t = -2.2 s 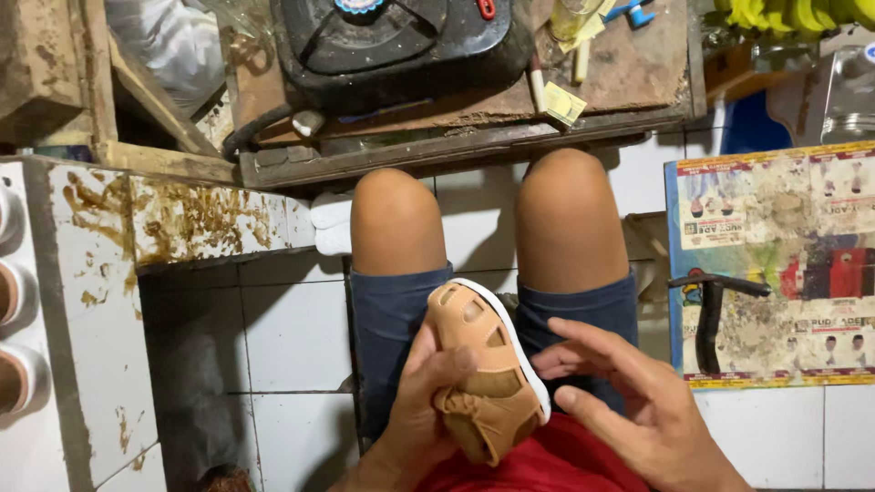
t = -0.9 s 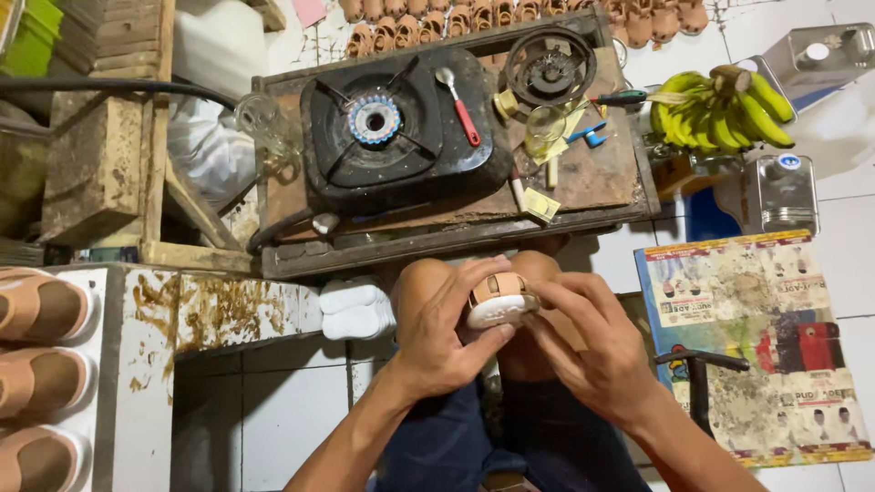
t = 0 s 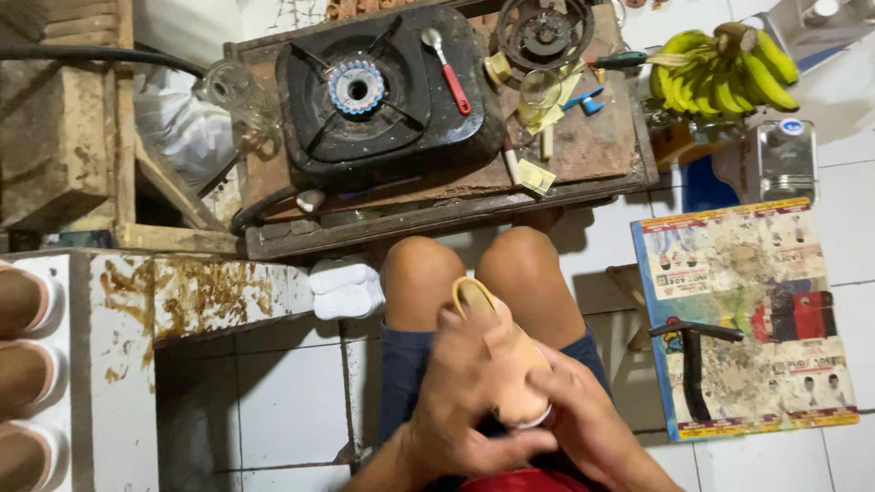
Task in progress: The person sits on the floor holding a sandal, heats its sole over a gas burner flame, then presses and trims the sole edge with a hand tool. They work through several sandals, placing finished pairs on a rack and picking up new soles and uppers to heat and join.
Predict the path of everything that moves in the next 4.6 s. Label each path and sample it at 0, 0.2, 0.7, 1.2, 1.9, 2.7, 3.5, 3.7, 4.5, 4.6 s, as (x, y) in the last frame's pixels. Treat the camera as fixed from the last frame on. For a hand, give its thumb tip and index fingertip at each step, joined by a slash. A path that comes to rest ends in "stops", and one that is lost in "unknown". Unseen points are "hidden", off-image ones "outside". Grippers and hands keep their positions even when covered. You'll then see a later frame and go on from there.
tan child's sandal with white sole on a last: (509, 353) (478, 369) (486, 410) (492, 410) (555, 405) (495, 369) (495, 371) (498, 369) (491, 352) (494, 349)
dark metal cobbler's hammer: (692, 348) (692, 348) (692, 348) (692, 348) (692, 348) (686, 332) (633, 376) (641, 391) (636, 419) (636, 419)
left hand: (541, 427)/(521, 366) (435, 338)/(465, 296) (486, 427)/(488, 349) (489, 423)/(483, 346) (509, 370)/(525, 358) (475, 348)/(485, 301) (481, 351)/(500, 310) (474, 344)/(491, 304) (445, 315)/(460, 287) (438, 313)/(457, 287)
right hand: (544, 373)/(506, 346) (502, 442)/(510, 348) (532, 408)/(515, 352) (553, 405)/(531, 363) (593, 437)/(562, 331) (653, 309)/(642, 290) (573, 388)/(545, 370) (586, 405)/(554, 384) (604, 419)/(564, 391) (611, 415)/(565, 388)

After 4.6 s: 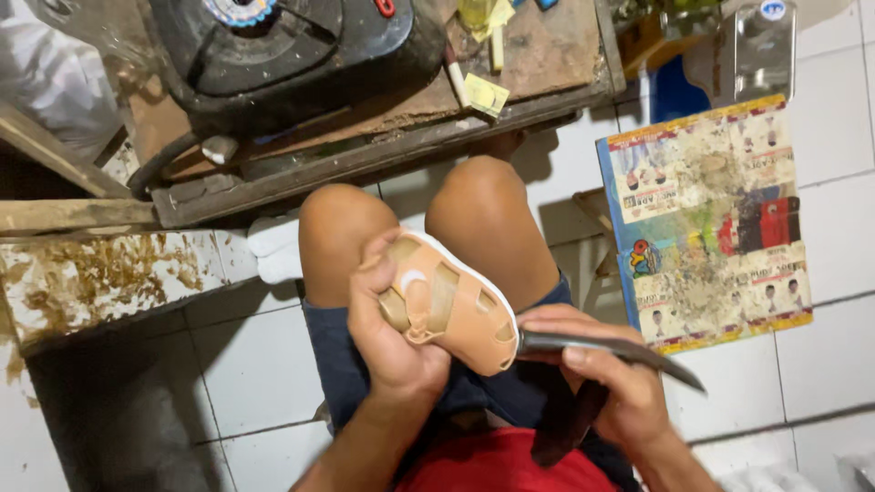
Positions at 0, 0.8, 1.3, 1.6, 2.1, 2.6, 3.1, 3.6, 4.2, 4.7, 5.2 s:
tan child's sandal with white sole on a last: (448, 301) (481, 345) (467, 358) (464, 352) (467, 346) (462, 331) (458, 329) (461, 331) (461, 336) (466, 333) (475, 328)
dark metal cobbler's hammer: (603, 355) (598, 273) (601, 285) (609, 334) (613, 352) (613, 393) (598, 363) (597, 332) (608, 311) (616, 302) (614, 270)
left hand: (380, 269)/(401, 235) (505, 382)/(488, 325) (478, 339)/(482, 319) (458, 314)/(478, 301) (458, 306)/(472, 293) (448, 291)/(468, 284) (464, 305)/(464, 284) (457, 298)/(459, 276) (466, 307)/(470, 290) (490, 331)/(476, 304) (499, 341)/(483, 314)
right hand: (576, 356)/(528, 331) (571, 306)/(530, 312) (555, 321)/(522, 305) (559, 361)/(529, 340) (566, 378)/(532, 365) (550, 385)/(535, 352) (532, 372)/(511, 349) (545, 337)/(524, 315) (552, 335)/(525, 309) (557, 327)/(529, 304) (570, 308)/(533, 292)

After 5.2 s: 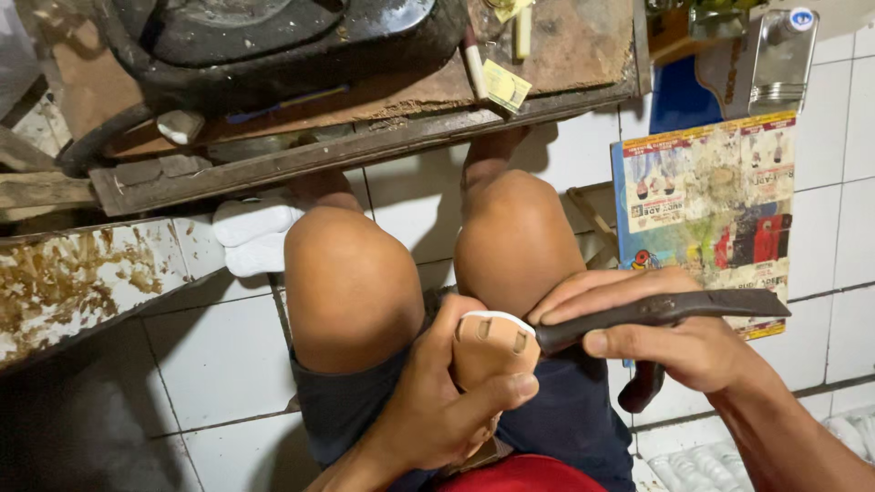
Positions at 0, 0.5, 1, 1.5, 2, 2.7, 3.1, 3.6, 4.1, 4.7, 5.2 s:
tan child's sandal with white sole on a last: (492, 362) (511, 363) (517, 373) (426, 335) (432, 289) (427, 288) (429, 297) (438, 300) (451, 316) (456, 354) (458, 344)
dark metal cobbler's hammer: (656, 314) (666, 293) (650, 296) (661, 341) (628, 371) (630, 367) (637, 359) (628, 397) (645, 356) (650, 353) (631, 351)
left hand: (522, 381)/(499, 344) (537, 390)/(503, 345) (542, 398)/(521, 352) (438, 392)/(359, 226) (447, 276)/(359, 226) (452, 282)/(353, 222) (473, 309)/(355, 237) (471, 310)/(368, 227) (487, 342)/(399, 258) (420, 348)/(418, 245) (447, 342)/(454, 264)
right hand: (598, 345)/(555, 322) (600, 354)/(555, 333) (586, 372)/(564, 364) (648, 329)/(581, 306) (568, 346)/(545, 302) (572, 357)/(538, 323) (565, 354)/(536, 322) (562, 375)/(537, 335) (568, 380)/(536, 350) (603, 378)/(555, 354) (558, 361)/(529, 341)

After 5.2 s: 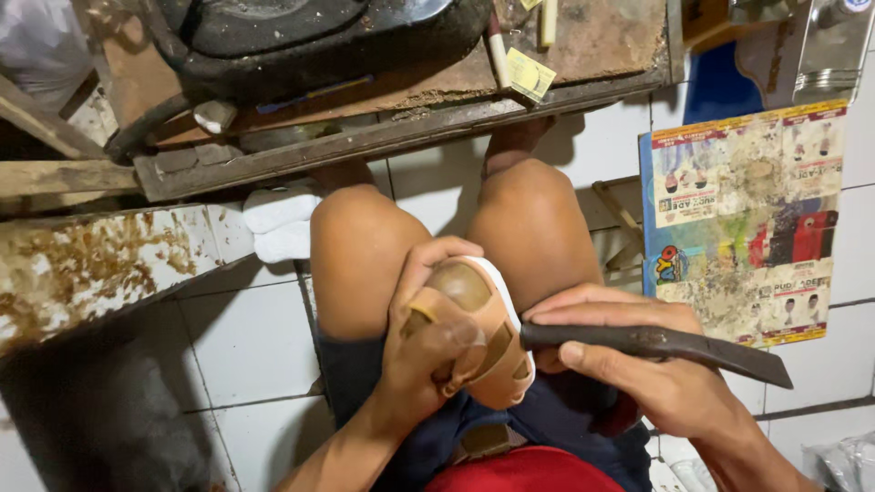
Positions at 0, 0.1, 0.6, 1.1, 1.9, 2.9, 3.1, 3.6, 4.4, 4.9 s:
tan child's sandal with white sole on a last: (473, 331) (478, 332) (481, 334) (488, 343) (546, 331) (558, 414) (551, 429) (538, 374) (493, 220) (503, 243)
dark metal cobbler's hammer: (649, 344) (653, 350) (661, 328) (661, 331) (681, 271) (698, 288) stops
left hand: (462, 327)/(471, 253) (479, 338)/(482, 262) (486, 333)/(492, 268) (513, 358)/(503, 292) (597, 404)/(548, 267) outside/(594, 376) outside/(584, 378) outside/(431, 261) (491, 251)/(473, 167) (495, 271)/(485, 202)
right hand: (574, 353)/(545, 331) (564, 359)/(541, 329) (574, 350)/(543, 327) (568, 341)/(538, 315) (660, 239)/(686, 207) (561, 487)/(554, 324) outside/(547, 339) (525, 431)/(567, 360) (500, 235)/(499, 158) (516, 263)/(504, 193)

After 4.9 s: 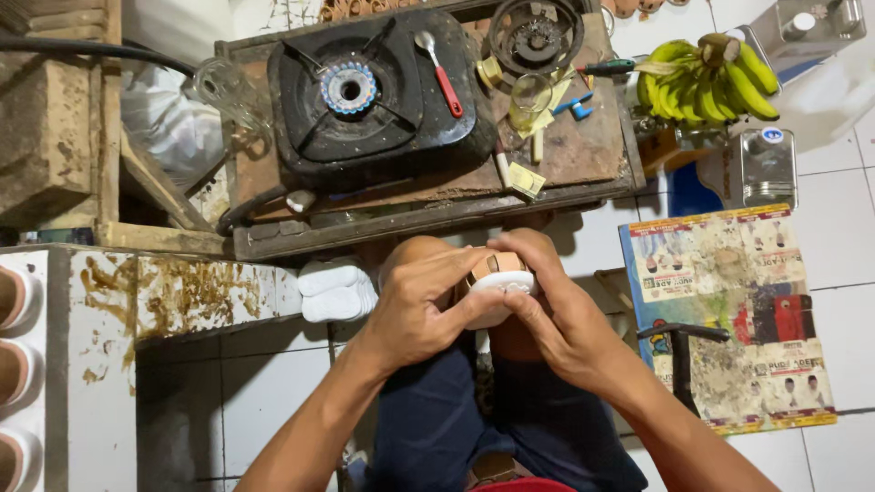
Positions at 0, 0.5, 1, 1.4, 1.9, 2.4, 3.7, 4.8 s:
tan child's sandal with white sole on a last: (500, 282) (505, 401) (466, 337) (469, 336) (507, 380) (510, 374) (520, 394) (524, 409)
left hand: (495, 300)/(488, 252) (424, 372)/(511, 303) (451, 352)/(430, 286) (454, 349)/(438, 289) (529, 408)/(476, 329) (539, 396)/(492, 333) (522, 408)/(482, 326) (511, 402)/(469, 371)
right hand: (511, 298)/(501, 247) (558, 375)/(521, 328) (537, 356)/(496, 312) (540, 351)/(494, 309) (539, 461)/(531, 358) (554, 463)/(528, 364) (564, 475)/(555, 366) (575, 485)/(555, 383)

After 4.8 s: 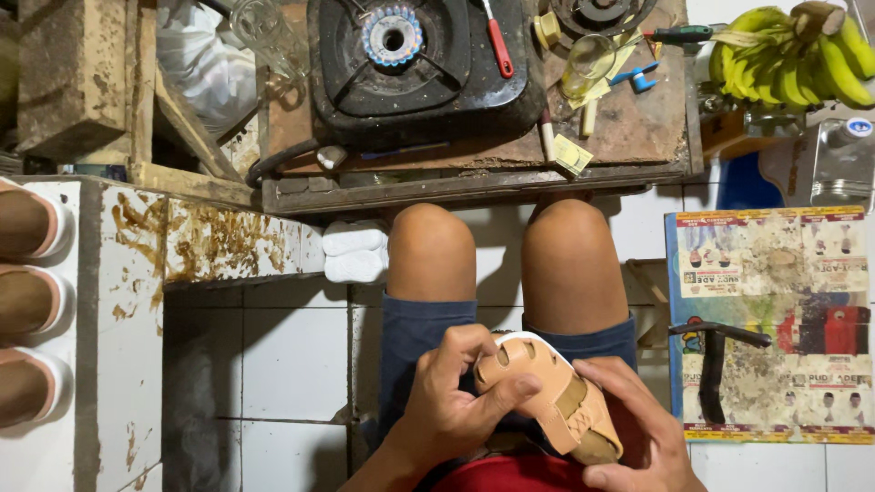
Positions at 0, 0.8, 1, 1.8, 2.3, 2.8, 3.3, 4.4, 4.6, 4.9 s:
tan child's sandal with white sole on a last: (547, 394) (690, 264) (744, 268) (762, 259) (635, 255) (624, 267) (638, 328) (425, 292) (314, 365) outside
left hand: (535, 386)/(494, 349) (540, 348)/(520, 274) (518, 346)/(522, 301) (566, 305)/(571, 281) (639, 209)/(666, 221) (647, 234)/(671, 233) (594, 259)/(623, 238) (420, 325)/(377, 249) (285, 414)/(243, 344) outside
right hand: (591, 475)/(580, 371) (751, 283)/(723, 254) (769, 248)/(750, 248) (799, 258)/(735, 233) (696, 294)/(648, 273) (640, 300)/(639, 240) (659, 359)/(643, 301) (479, 294)/(450, 264) (360, 310)/(332, 282) (125, 478)/outside

